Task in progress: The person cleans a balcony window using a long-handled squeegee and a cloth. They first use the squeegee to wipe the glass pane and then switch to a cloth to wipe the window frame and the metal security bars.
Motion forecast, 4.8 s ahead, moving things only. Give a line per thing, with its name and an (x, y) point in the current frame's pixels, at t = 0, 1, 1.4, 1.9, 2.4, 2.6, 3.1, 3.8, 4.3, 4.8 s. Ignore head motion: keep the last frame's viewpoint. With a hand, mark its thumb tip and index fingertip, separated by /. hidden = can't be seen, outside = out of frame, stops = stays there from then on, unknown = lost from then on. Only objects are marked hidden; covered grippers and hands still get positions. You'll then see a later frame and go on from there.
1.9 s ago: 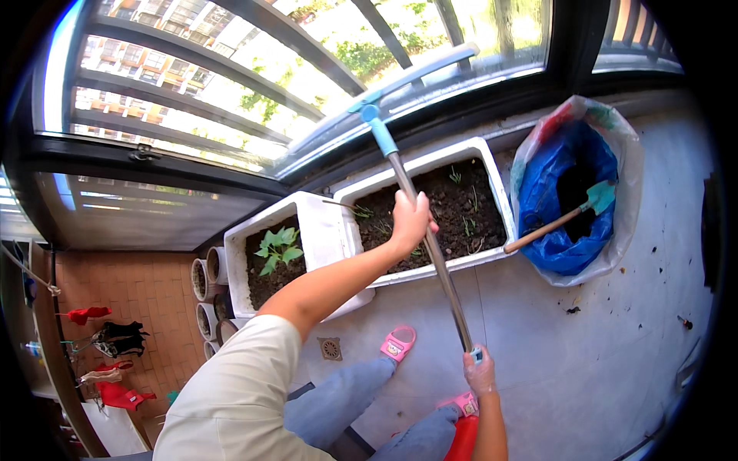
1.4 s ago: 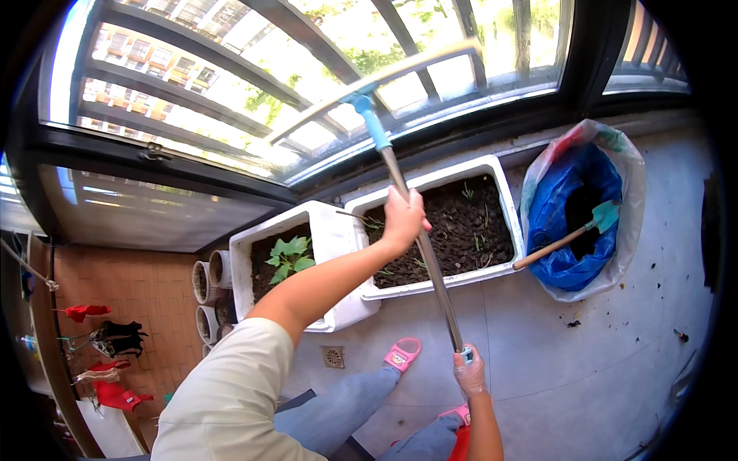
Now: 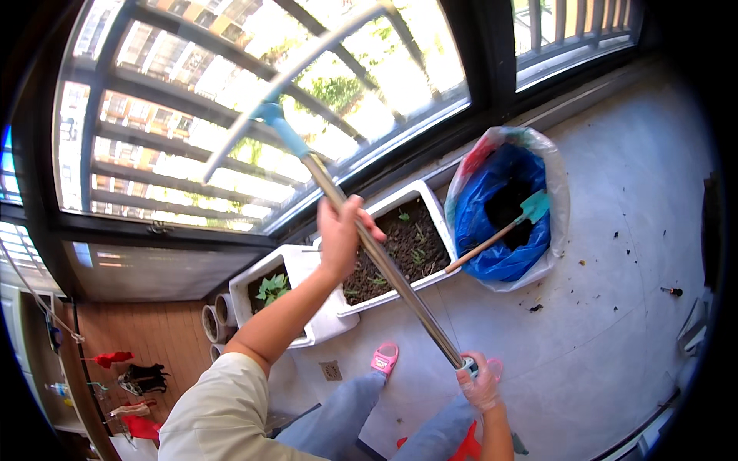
long-handled squeegee with light blue head: (355, 225) (386, 178) (402, 199) (433, 209) (516, 192) (523, 184) (507, 184) (407, 229) (483, 212) (483, 203)
left hand: (357, 197)/(352, 201) (375, 128)/(366, 129) (402, 161)/(390, 161) (428, 164)/(409, 153) (496, 101)/(483, 111) (496, 87)/(479, 95) (482, 77)/(469, 84) (406, 162)/(396, 168) (483, 144)/(473, 149) (483, 148)/(475, 152)
right hand: (454, 372)/(464, 358) (463, 301)/(450, 302) (457, 315)/(446, 321) (485, 388)/(478, 379) (523, 435)/(523, 384) (540, 436)/(524, 384) (525, 403)/(513, 358) (434, 413)/(437, 377) (481, 404)/(498, 377) (491, 375)/(506, 350)

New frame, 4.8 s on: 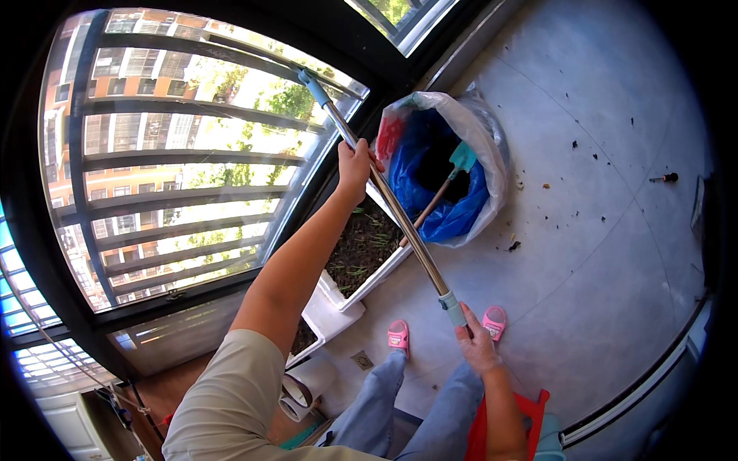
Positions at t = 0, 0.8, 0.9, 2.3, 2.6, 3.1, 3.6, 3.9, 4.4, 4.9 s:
long-handled squeegee with light blue head: (381, 187) (390, 183) (389, 185) (344, 256) (353, 264) (328, 336) (307, 329) (323, 320) (315, 332) (298, 323)
black-framed sliding glass window: (190, 150) (190, 150) (190, 150) (190, 150) (190, 150) (180, 173) (188, 160) (193, 150) (204, 178) (204, 178)
left hand: (365, 139)/(362, 145) (374, 136)/(368, 141) (373, 137)/(366, 142) (326, 222)/(322, 228) (231, 213)/(223, 203) (158, 105)/(134, 79) (171, 65)/(148, 36) (177, 47)/(155, 19) (212, 73)/(210, 64) (313, 345)/(323, 334)
right hand: (455, 329)/(466, 303) (454, 317)/(460, 300) (453, 318)/(458, 303) (428, 366)/(428, 354) (447, 404)/(450, 394) (441, 437)/(441, 427) (426, 428)/(427, 422) (430, 427)/(432, 419) (412, 433)/(422, 418) (438, 457)/(437, 444)

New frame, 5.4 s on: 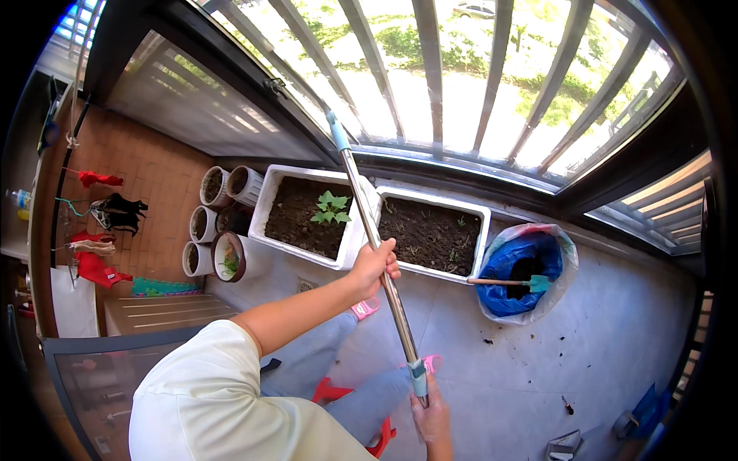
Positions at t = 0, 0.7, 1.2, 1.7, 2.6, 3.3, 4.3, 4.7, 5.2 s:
long-handled squeegee with light blue head: (374, 236) (356, 211) (358, 207) (386, 213) (470, 249) (472, 257) (480, 247) (476, 256) (468, 281)
left hand: (395, 241)/(387, 251) (366, 200)/(362, 207) (370, 203)/(366, 209) (401, 218)/(395, 222) (479, 260)/(474, 264) (481, 279)/(471, 273) (484, 263)/(476, 260) (479, 268)/(472, 264) (469, 283)/(456, 286)
right hand: (413, 397)/(430, 375) (395, 328)/(408, 302) (401, 321)/(412, 297) (419, 336)/(431, 316) (452, 378)/(468, 362) (432, 395)/(429, 376) (461, 355)/(457, 344) (459, 353)/(456, 344) (444, 384)/(443, 374)

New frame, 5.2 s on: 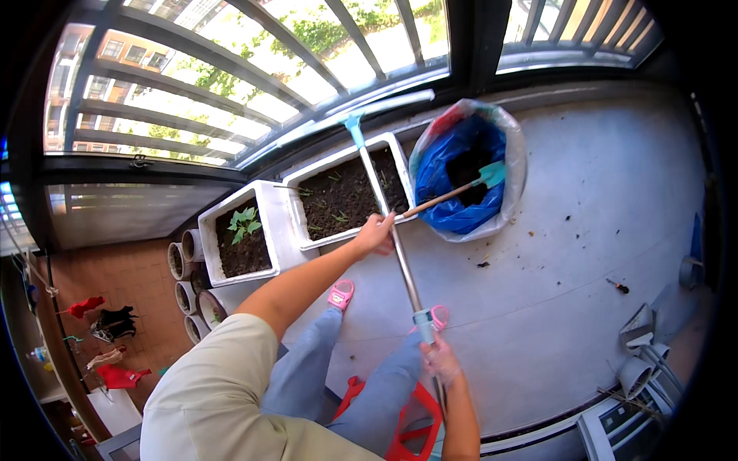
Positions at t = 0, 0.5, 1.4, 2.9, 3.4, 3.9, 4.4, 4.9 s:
long-handled squeegee with light blue head: (386, 217) (378, 283) (249, 360) hidden outside outside outside outside
left hand: (391, 218)/(383, 228) (308, 414)/(305, 405) (185, 308)/(195, 297) unknown
right hand: (421, 342)/(420, 329) (427, 410)/(432, 385) outside (391, 435)/(383, 425) outside (368, 460)/(364, 456) outside unknown

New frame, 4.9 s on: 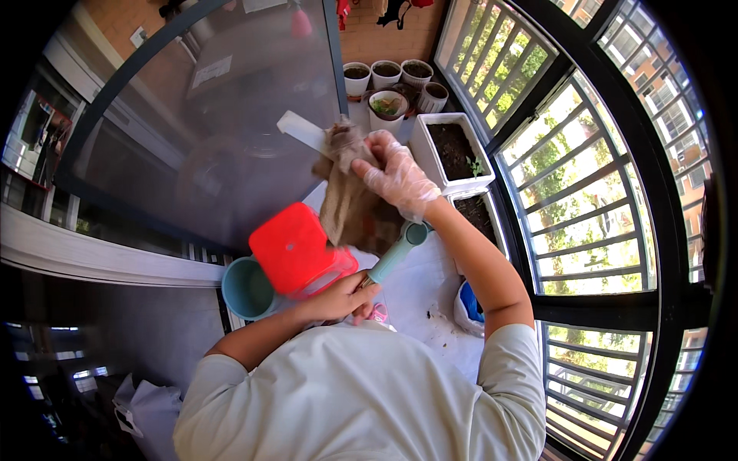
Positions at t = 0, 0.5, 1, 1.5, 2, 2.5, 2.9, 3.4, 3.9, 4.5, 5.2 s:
long-handled squeegee with light blue head: (375, 277) (398, 283) (363, 276) (300, 255) (345, 256) (268, 278) (289, 266) (298, 255) (297, 252) (296, 241) (292, 233)
gray-brown cleaning cloth: (352, 190) (338, 130) (366, 196) (493, 249) (453, 218) (467, 264) (404, 312) (382, 312) (378, 303) (371, 291) (392, 280)
left hand: (376, 281)/(380, 284) (404, 262)/(419, 282) (350, 252)/(375, 272) (291, 234)/(323, 248) (306, 310)/(327, 319) (271, 283)/(272, 279) (292, 282)/(284, 272) (294, 269)/(291, 258) (288, 264)/(286, 257) (284, 259)/(282, 250) (366, 268)/(381, 245)
right hand: (355, 167)/(361, 147) (349, 122)/(351, 87) (406, 199)/(396, 179) (512, 239)/(511, 219) (496, 194)/(493, 191) (491, 246)/(484, 248) (444, 298)/(445, 295) (414, 314)/(421, 312) (398, 311)/(411, 312) (389, 308)/(401, 301) (439, 302)/(440, 283)

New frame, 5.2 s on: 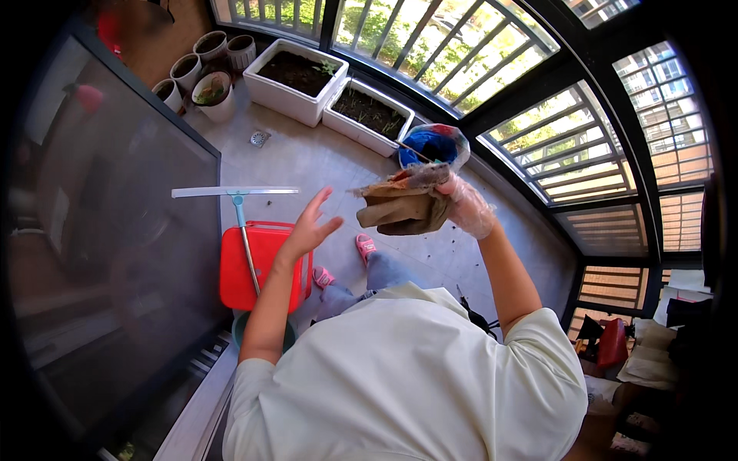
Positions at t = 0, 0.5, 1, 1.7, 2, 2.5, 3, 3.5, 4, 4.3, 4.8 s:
long-handled squeegee with light blue head: (249, 259) (249, 259) (249, 259) (249, 259) (259, 271) (261, 270) (240, 266) (247, 192) hidden hidden hidden
gray-brown cleaning cloth: (406, 202) (413, 198) (389, 192) (358, 123) (404, 131) (397, 149) (372, 142) (379, 131) (386, 51) (390, 10) outside
left hand: (341, 218)/(330, 190) (403, 173)/(410, 172) (366, 189)/(363, 186) (299, 161)/(292, 162) (279, 240)/(258, 241) (262, 269)/(255, 273) (252, 268)/(240, 267) (371, 138)/(369, 133) (384, 39)/(387, 42) outside outside
right hand: (438, 183)/(419, 169) (439, 173)/(414, 182) (419, 189)/(409, 192) (397, 134)/(392, 132) (405, 130)/(405, 130) (419, 144)/(419, 145) (396, 144)/(398, 145) (387, 125)/(387, 120) (385, 47)/(386, 44) (392, 1)/outside outside

